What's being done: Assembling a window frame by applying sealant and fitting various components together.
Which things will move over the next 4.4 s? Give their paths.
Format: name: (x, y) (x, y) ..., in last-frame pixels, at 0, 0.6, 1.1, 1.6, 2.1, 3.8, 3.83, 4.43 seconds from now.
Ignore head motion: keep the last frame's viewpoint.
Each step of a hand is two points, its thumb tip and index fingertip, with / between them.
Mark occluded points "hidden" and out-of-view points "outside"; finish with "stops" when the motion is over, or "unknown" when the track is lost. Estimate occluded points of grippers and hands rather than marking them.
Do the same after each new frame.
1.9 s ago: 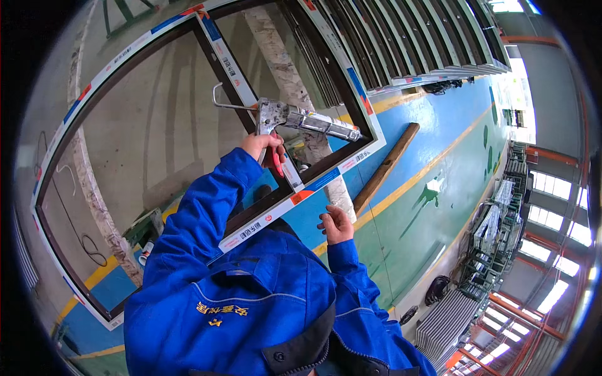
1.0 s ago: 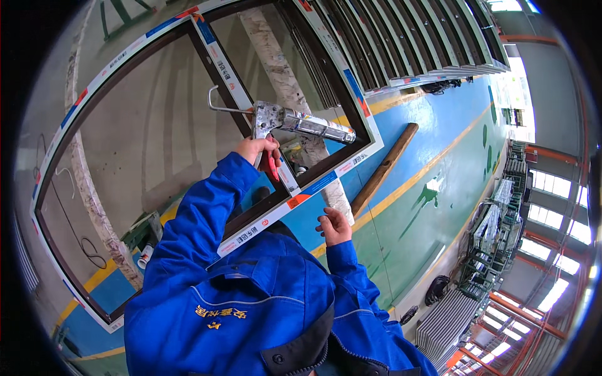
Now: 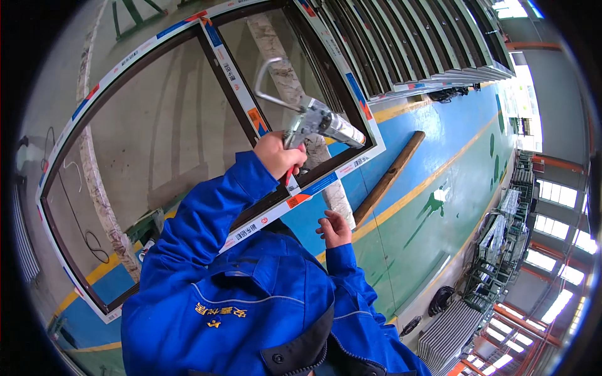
metal caulking gun with red trigger: (320, 120) (261, 80) (227, 46) (238, 34) (245, 36) (245, 42) stops
left hand: (303, 154)/(302, 155) (247, 132)/(255, 118) (238, 78)/(234, 64) (257, 57)/(251, 47) (261, 56)/(258, 48) (252, 54)/(261, 61) stops
right hand: (322, 221)/(325, 213) (328, 207)/(329, 197) (345, 213)/(347, 205) (350, 227)/(353, 220) (351, 237)/(354, 231) (349, 239)/(349, 235) stops

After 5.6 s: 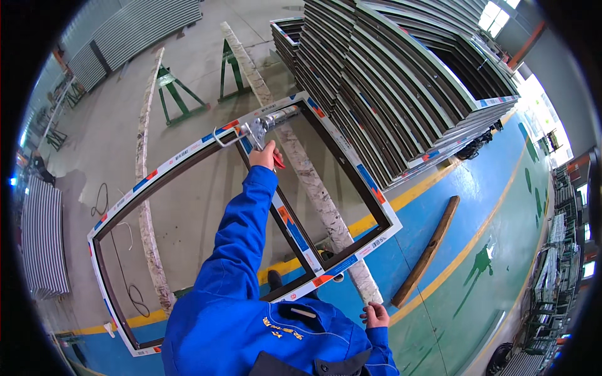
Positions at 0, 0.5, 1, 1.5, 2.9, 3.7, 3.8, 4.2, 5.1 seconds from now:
metal caulking gun with red trigger: (264, 125) (294, 135) (301, 257) (293, 282) (296, 371) (341, 370) (360, 359) (398, 328) (406, 268)
left hand: (273, 141)/(273, 144) (296, 165)/(289, 160) (314, 297)/(300, 280) (245, 305)/(259, 291) outside outside outside (388, 360)/(387, 351) (380, 284)/(383, 280)
right hand: (369, 307)/(369, 303) (362, 287)/(363, 278) (317, 239)/(288, 251) (327, 291)/(310, 303) (355, 316)/(339, 318) (362, 338)/(353, 347) (385, 327)/(365, 334) (430, 306)/(407, 311) (440, 275)/(418, 271)

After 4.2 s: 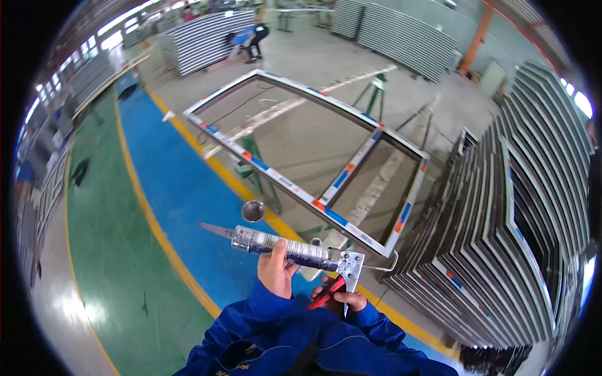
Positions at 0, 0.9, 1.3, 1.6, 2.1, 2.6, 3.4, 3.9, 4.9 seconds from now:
metal caulking gun with red trigger: (310, 256) (364, 251) (392, 241) (395, 230) (393, 222) (389, 218) stops
left hand: (279, 244)/(285, 247) (342, 230)/(345, 238) (374, 223)/(375, 233) (374, 218)/(377, 227) (368, 212)/(374, 221) (363, 210)/(369, 219) stops
right hand: (338, 297)/(322, 279) (372, 292)/(364, 276) (409, 272)/(396, 261) (416, 252)/(402, 246) (414, 237)/(400, 236) (410, 231)/(395, 232) stops

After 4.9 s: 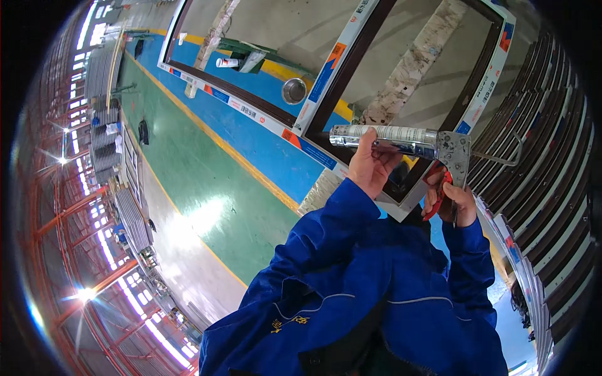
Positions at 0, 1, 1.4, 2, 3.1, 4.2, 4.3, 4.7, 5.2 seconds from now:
metal caulking gun with red trigger: (419, 143) (414, 144) (401, 147) (393, 151) (409, 196) (386, 170) (384, 170) (377, 175) (437, 175)
left hand: (371, 130)/(385, 138) (366, 129)/(386, 133) (349, 132)/(375, 129) (344, 137)/(370, 131) (370, 157)/(388, 166) (344, 144)/(370, 142) (343, 143)/(369, 141) (340, 148)/(367, 148) (360, 163)/(381, 166)
right hand: (450, 184)/(432, 178) (444, 197)/(432, 185) (431, 205)/(423, 189) (416, 219)/(413, 200) (407, 268)/(414, 233) (389, 246)/(394, 238) (387, 247)/(393, 239) (386, 253)/(386, 234) (444, 260)/(452, 220)

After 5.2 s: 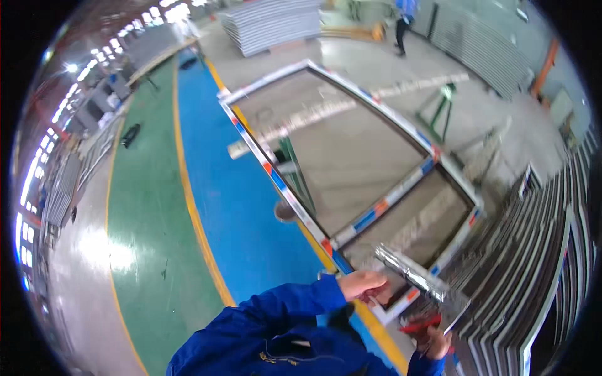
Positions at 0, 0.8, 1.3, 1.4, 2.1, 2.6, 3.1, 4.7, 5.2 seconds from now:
metal caulking gun with red trigger: (428, 284) (446, 244) (448, 223) (449, 220) (450, 212) stops
left hand: (381, 274)/(388, 281) (330, 204)/(321, 207) (320, 208)/(313, 209) (320, 208)/(312, 210) stops
right hand: (431, 330)/(432, 310) (435, 271)/(436, 260) (434, 236)/(436, 229) (434, 232)/(436, 224) (436, 223)/(438, 217) (441, 225)/(440, 218) stops

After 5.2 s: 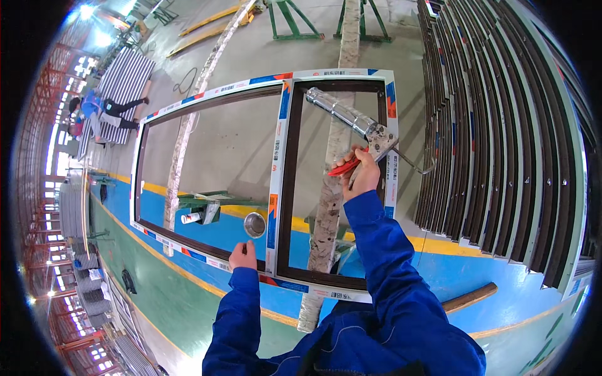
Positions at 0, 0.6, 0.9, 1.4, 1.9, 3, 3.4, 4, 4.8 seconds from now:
metal caulking gun with red trigger: (362, 125) (367, 127) (367, 125) (341, 81) (318, 68) (292, 356) (211, 354) (190, 357) (174, 305)
left hand: (250, 242)/(248, 246) (248, 242)/(247, 246) (249, 241)/(248, 245) (252, 238)/(250, 242) (251, 238)/(250, 242) (270, 302)/(255, 277) outside/(223, 360) outside/(201, 365) (181, 330)/(190, 319)
right hand: (360, 152)/(354, 147) (366, 152)/(358, 149) (367, 151)/(360, 149) (360, 113)/(359, 113) (345, 92)/(353, 101) outside/(324, 369) (237, 367)/(220, 348) (216, 345)/(215, 331) (178, 299)/(180, 286)

